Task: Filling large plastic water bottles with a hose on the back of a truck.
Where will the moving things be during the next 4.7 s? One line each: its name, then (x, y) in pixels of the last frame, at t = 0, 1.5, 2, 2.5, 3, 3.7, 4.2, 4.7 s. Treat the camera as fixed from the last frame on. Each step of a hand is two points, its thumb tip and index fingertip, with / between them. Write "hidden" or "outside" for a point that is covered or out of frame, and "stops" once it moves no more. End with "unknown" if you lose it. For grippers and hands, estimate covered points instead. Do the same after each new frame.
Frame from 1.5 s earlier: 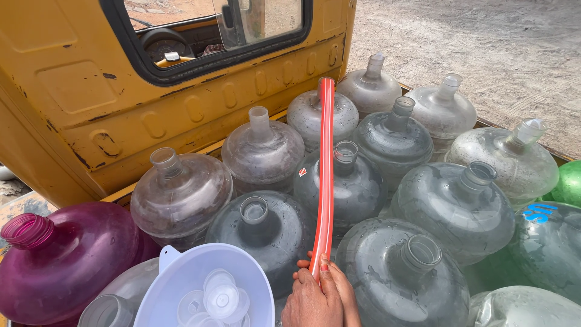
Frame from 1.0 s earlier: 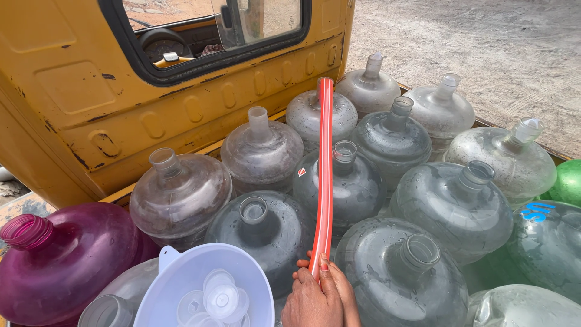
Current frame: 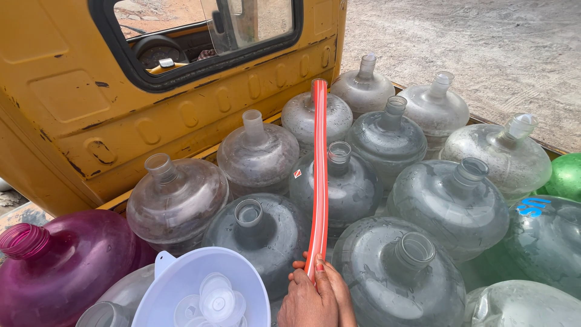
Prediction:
left hand: (319, 266)/(306, 283) (325, 260)/(313, 269) (325, 259)/(313, 272) (324, 259)/(310, 270) (323, 259)/(310, 270) (321, 260)/(309, 264) (319, 260)/(308, 269) (316, 261)/(309, 275)
right hand: (322, 258)/(306, 256) (332, 254)/(317, 245) (329, 252)/(313, 247) (329, 253)/(312, 248) (327, 253)/(311, 248) (326, 253)/(310, 249) stops

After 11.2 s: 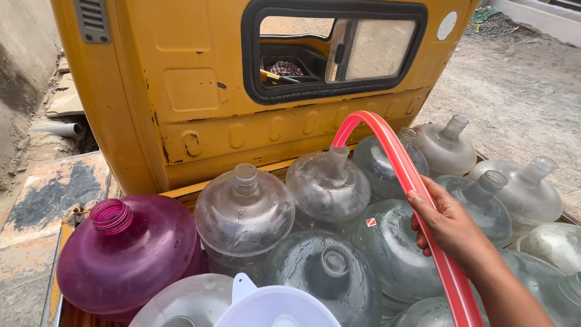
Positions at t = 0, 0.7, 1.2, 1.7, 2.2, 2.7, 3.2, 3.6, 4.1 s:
red hose with white stripes: (413, 184) (387, 251) (392, 273) (400, 284) (399, 285) (391, 284) (389, 308) (384, 307) (383, 302)
right hand: (408, 192)/(410, 178) (419, 313)/(402, 296) outside/(399, 318) outside/(406, 316) outside/(405, 310) (389, 317)/(393, 282) (381, 305)/(386, 275) (378, 306)/(382, 277) (376, 304)/(380, 276)

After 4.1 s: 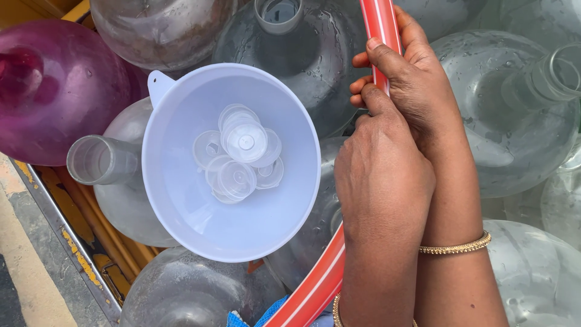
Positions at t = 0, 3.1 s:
left hand: (409, 137)/(373, 102) (416, 147)/(380, 116)
right hand: (372, 42)/(381, 6) (379, 51)/(395, 18)

